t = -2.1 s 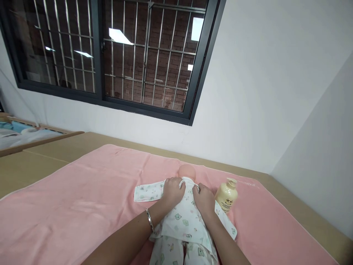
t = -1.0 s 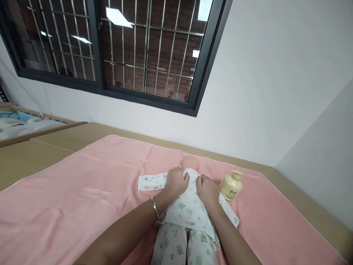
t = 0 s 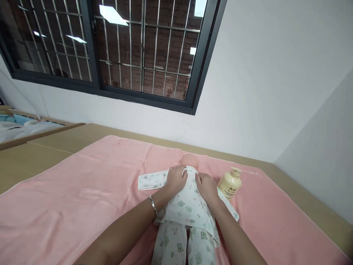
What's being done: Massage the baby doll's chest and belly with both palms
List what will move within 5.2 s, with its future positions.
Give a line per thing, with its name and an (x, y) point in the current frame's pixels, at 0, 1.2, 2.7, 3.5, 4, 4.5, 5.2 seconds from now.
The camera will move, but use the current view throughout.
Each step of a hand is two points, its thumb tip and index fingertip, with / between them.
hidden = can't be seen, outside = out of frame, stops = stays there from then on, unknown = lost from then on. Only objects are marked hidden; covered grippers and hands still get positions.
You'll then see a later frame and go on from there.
right hand: (197, 173)/(197, 180) (200, 174)/(201, 181) (200, 175)/(199, 179) (201, 175)/(200, 180) (199, 174)/(195, 175) (200, 175)/(198, 181) (199, 174)/(195, 173)

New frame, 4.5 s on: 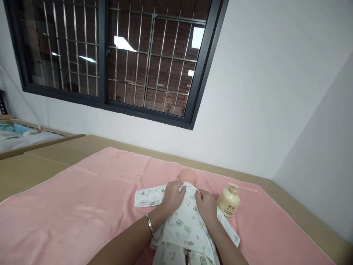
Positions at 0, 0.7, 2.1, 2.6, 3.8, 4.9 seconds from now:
right hand: (198, 191)/(196, 197) (197, 190)/(192, 189) (197, 190)/(193, 188) (197, 190)/(192, 189) (198, 191)/(196, 196) (198, 190)/(194, 188)

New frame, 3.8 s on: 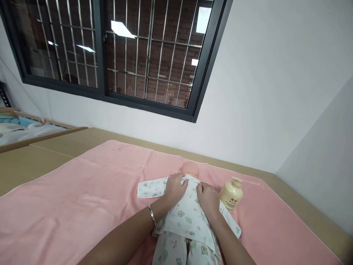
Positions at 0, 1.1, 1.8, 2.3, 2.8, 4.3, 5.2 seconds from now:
left hand: (186, 179)/(186, 177) (183, 179)/(185, 178) (183, 179)/(185, 179) (185, 179)/(185, 182) (187, 179)/(186, 178) (179, 174)/(182, 169) (197, 170)/(202, 171)
right hand: (200, 184)/(198, 189) (200, 183)/(196, 181) (200, 183)/(196, 180) (199, 183)/(196, 181) (200, 184)/(199, 189) (190, 186)/(191, 175) (216, 178)/(215, 167)

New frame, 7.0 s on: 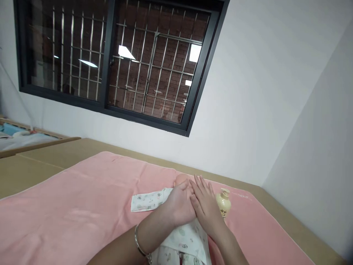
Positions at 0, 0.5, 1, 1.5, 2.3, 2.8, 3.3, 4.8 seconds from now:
left hand: (190, 179)/(200, 181) (191, 184)/(199, 181) (176, 180)/(179, 182) (171, 184)/(175, 188) (171, 185)/(175, 191) (172, 186)/(175, 191) (173, 187)/(176, 190) (181, 194)/(180, 193)
right hand: (190, 196)/(188, 178) (186, 202)/(182, 183) (179, 209)/(168, 201) (178, 205)/(171, 194) (181, 198)/(184, 188) (183, 197)/(184, 187) (187, 196)/(186, 189) (188, 196)/(188, 197)

